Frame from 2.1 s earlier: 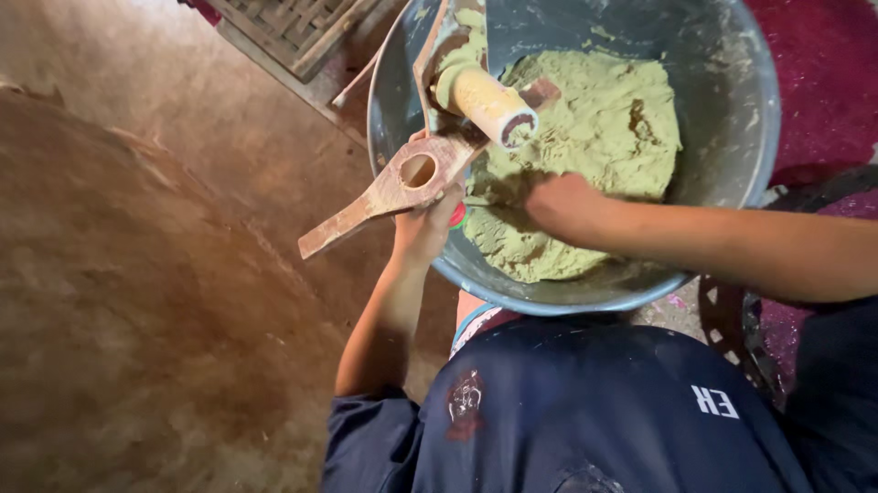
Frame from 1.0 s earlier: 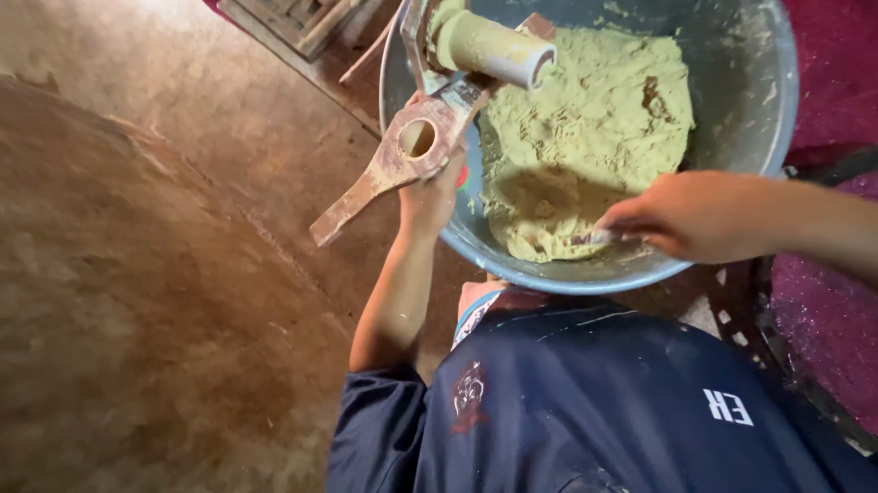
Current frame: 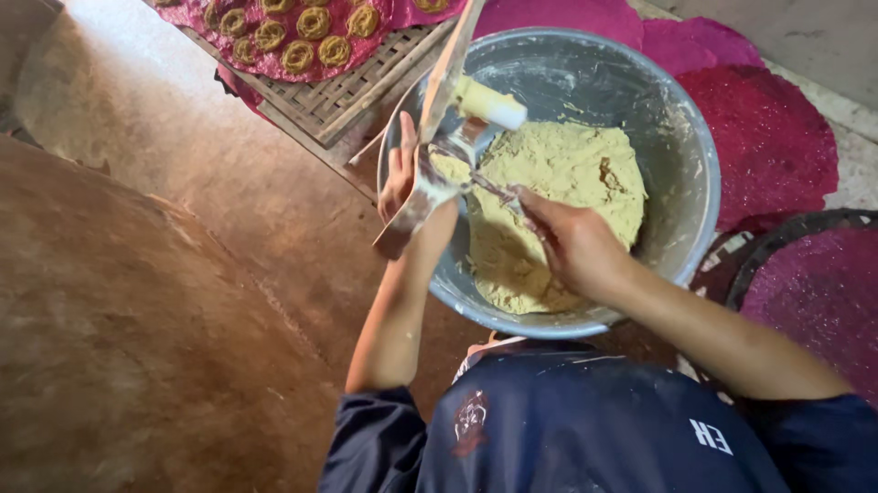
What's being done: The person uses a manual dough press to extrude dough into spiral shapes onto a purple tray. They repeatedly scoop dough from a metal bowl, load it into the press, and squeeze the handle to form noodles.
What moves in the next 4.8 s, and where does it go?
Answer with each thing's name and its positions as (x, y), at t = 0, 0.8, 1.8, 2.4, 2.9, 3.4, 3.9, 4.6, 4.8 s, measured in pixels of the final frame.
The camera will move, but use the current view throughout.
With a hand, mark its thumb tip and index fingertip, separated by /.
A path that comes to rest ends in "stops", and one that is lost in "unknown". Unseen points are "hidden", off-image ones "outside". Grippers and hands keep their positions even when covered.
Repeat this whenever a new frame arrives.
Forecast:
wooden dough press: (446, 144) (402, 122) (750, 309) (829, 376) outside outside outside (807, 364) (787, 348)
dough-covered knife: (494, 189) (543, 211) (508, 190) stops
round purple mesh mat: (816, 301) (816, 301) (816, 301) (816, 301) (828, 327) outside (819, 318) outside outside
left hand: (453, 173)/(425, 140) (430, 163)/(422, 133) (755, 367)/(776, 331) (763, 203)/(835, 226) (729, 251)/(722, 236) (836, 349)/(870, 340) (706, 412)/(742, 390) (748, 255)/(769, 236) (719, 226)/(733, 229)
right hand: (534, 225)/(518, 190) (605, 224)/(570, 196) (850, 359)/(872, 310) outside/(823, 468) outside outside outside (870, 456)/(830, 477) (843, 420)/(801, 452)

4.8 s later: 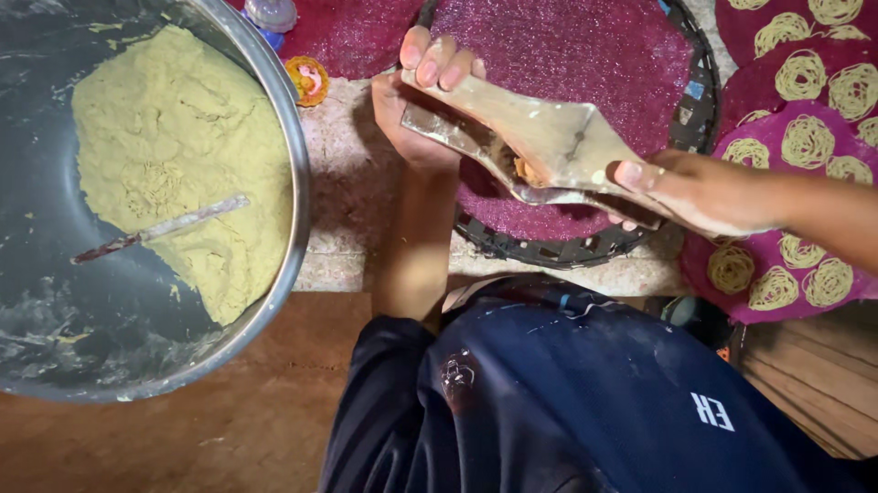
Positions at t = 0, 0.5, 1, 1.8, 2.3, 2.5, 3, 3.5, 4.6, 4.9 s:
wooden dough press: (549, 151) (546, 149) (562, 134) (592, 74) (645, 90) (568, 116) (490, 82) (506, 52) outside outside
left hand: (392, 79)/(409, 68) (379, 60)/(402, 55) (397, 51)/(420, 49) (472, 169)/(473, 140) (460, 159)/(464, 109) (352, 48)/outside (307, 9)/(354, 21) outside (448, 91)/(452, 41) (426, 124)/(440, 86)
right hand: (629, 177)/(622, 207) (626, 168)/(627, 215) (642, 157)/(643, 196) (653, 125)/(628, 132) (740, 143)/(652, 141) (653, 137)/(610, 183) (554, 86)/(566, 126) (567, 58)/(592, 99) (574, 30)/(568, 52) (631, 19)/(606, 45)

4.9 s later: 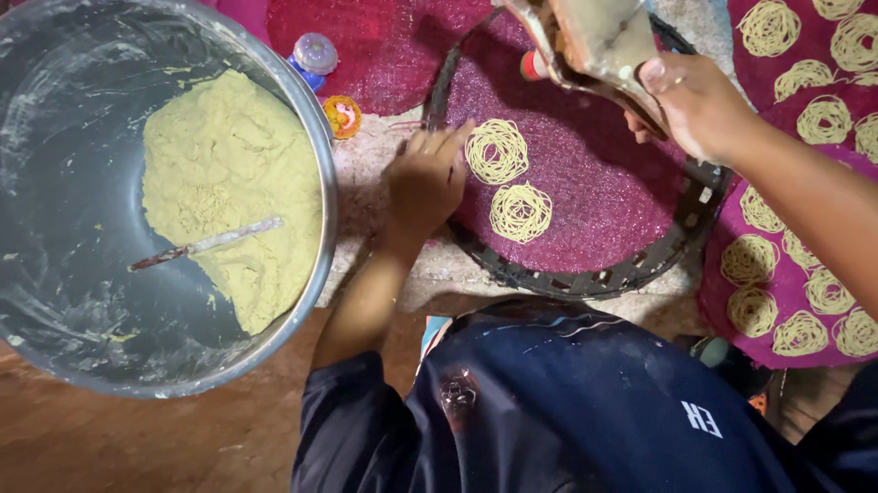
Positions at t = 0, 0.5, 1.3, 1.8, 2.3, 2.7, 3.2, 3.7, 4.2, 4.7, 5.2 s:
wooden dough press: (593, 44) (622, 64) (536, 49) (559, 32) (561, 12) (550, 4) outside (692, 111) (303, 40) (145, 140) (83, 205)
left hand: (457, 156)/(472, 123) (453, 160)/(467, 125) outside outside outside outside/(490, 6) (492, 82)/(502, 62) (636, 176)/(638, 48) outside outside (104, 188)/(124, 141)
right hand: (648, 70)/(626, 92) (697, 98)/(653, 124) (602, 52)/(608, 94) (621, 32)/(635, 87) (629, 15)/(637, 51) (623, 17)/(629, 50) (702, 31)/(663, 66) (728, 155)/(660, 211) (400, 80)/(428, 99) (214, 166)/(259, 127) (180, 319)/(177, 244)

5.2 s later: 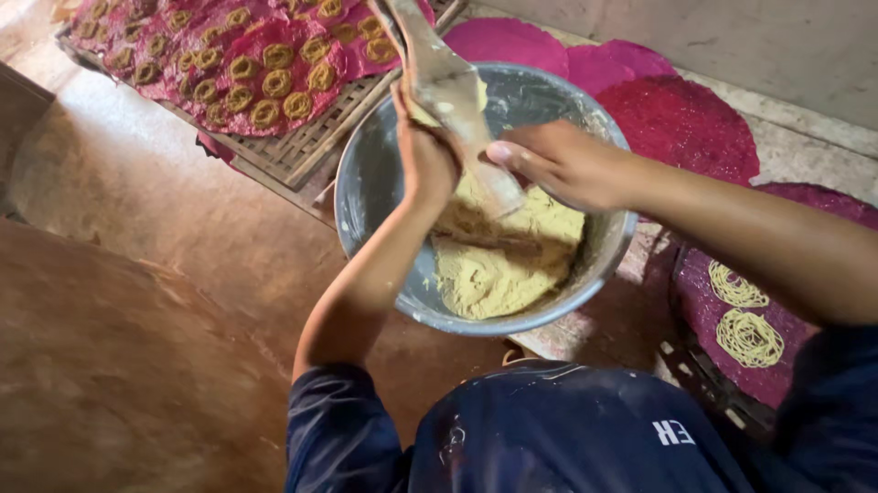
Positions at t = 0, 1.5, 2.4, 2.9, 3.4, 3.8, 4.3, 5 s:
wooden dough press: (446, 103) (515, 238) (528, 245) (523, 249) (521, 251) (520, 254) (520, 248) (477, 219)
left hand: (430, 115)/(449, 103) (498, 283)/(508, 280) (503, 286)/(511, 283) (501, 286)/(506, 287) (489, 294)/(501, 288) (491, 293)/(501, 291) (490, 287)/(494, 284) (471, 260)/(472, 255)
right hand: (502, 147)/(498, 130) (609, 235)/(599, 205) (639, 247)/(605, 261) (697, 226)/(698, 228) (633, 274)/(615, 262) (668, 226)/(666, 219) (613, 261)/(618, 234) (697, 212)/(645, 221)

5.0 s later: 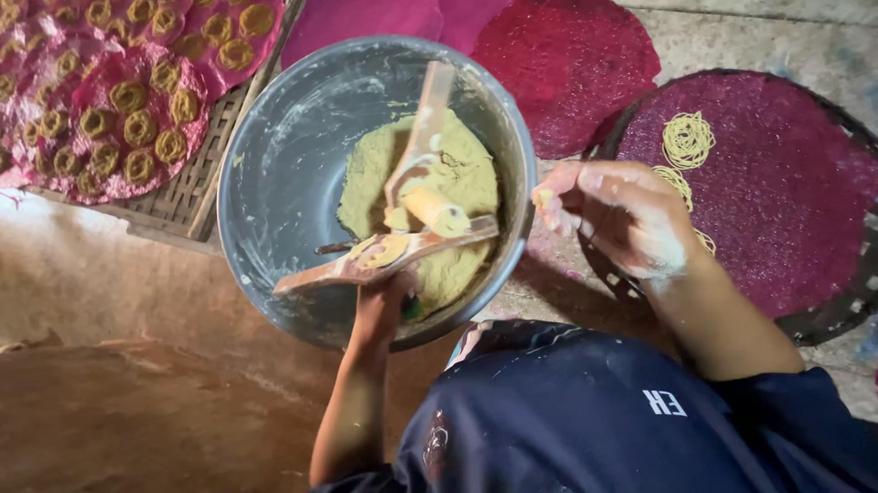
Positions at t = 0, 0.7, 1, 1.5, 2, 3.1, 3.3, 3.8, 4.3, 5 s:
wooden dough press: (401, 230) (351, 217) (344, 217) (371, 249) (365, 280) (282, 241) (283, 240) (269, 231) (342, 225) (317, 194)
dough-covered knife: (343, 246) (343, 246) (343, 246) (343, 246) (343, 246) hidden hidden (392, 284) (414, 207) (262, 254)
yellow noodle spiral: (687, 140) (687, 140) (664, 114) (682, 122) hidden hidden hidden hidden hidden hidden
left hand: (410, 273)/(409, 268) (372, 251)/(365, 229) (375, 235)/(348, 224) (375, 238)/(339, 229) (365, 264)/(307, 260) (291, 234)/(240, 220) (286, 232)/(234, 219) (278, 222)/(244, 214) (362, 241)/(325, 204) (337, 206)/(297, 181)
right hand: (595, 175)/(550, 196) (625, 151)/(620, 118) (646, 128)/(675, 109) (681, 122)/(698, 115) (474, 172)/(456, 148) (365, 230)/(329, 236) (410, 236)/(421, 232) (480, 261)/(447, 264) (516, 181)/(481, 175) (418, 215)/(368, 187)

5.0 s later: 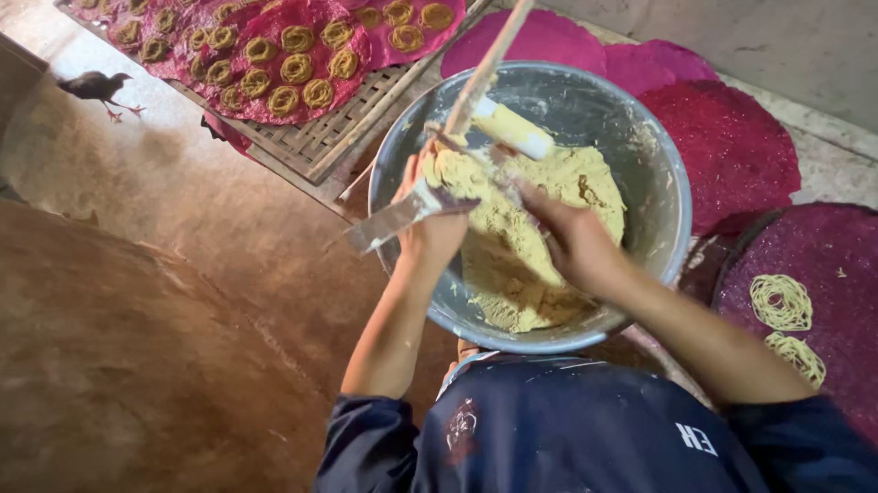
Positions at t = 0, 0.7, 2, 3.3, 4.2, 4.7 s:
wooden dough press: (450, 164) (443, 155) (493, 202) (402, 112) (427, 134) (444, 132)
dough-covered knife: (501, 178) (519, 230) hidden (442, 136) (532, 79) (505, 161)
left hand: (460, 183)/(441, 145) (452, 164)/(452, 114) (514, 228)/(506, 172) (415, 132)/(387, 82) (408, 184)/(424, 161) (467, 176)/(470, 169)
right hand: (541, 221)/(513, 175) (547, 257)/(529, 225) (545, 230)/(533, 213) (474, 180)/(455, 138) (588, 119)/(575, 77) (526, 186)/(515, 162)

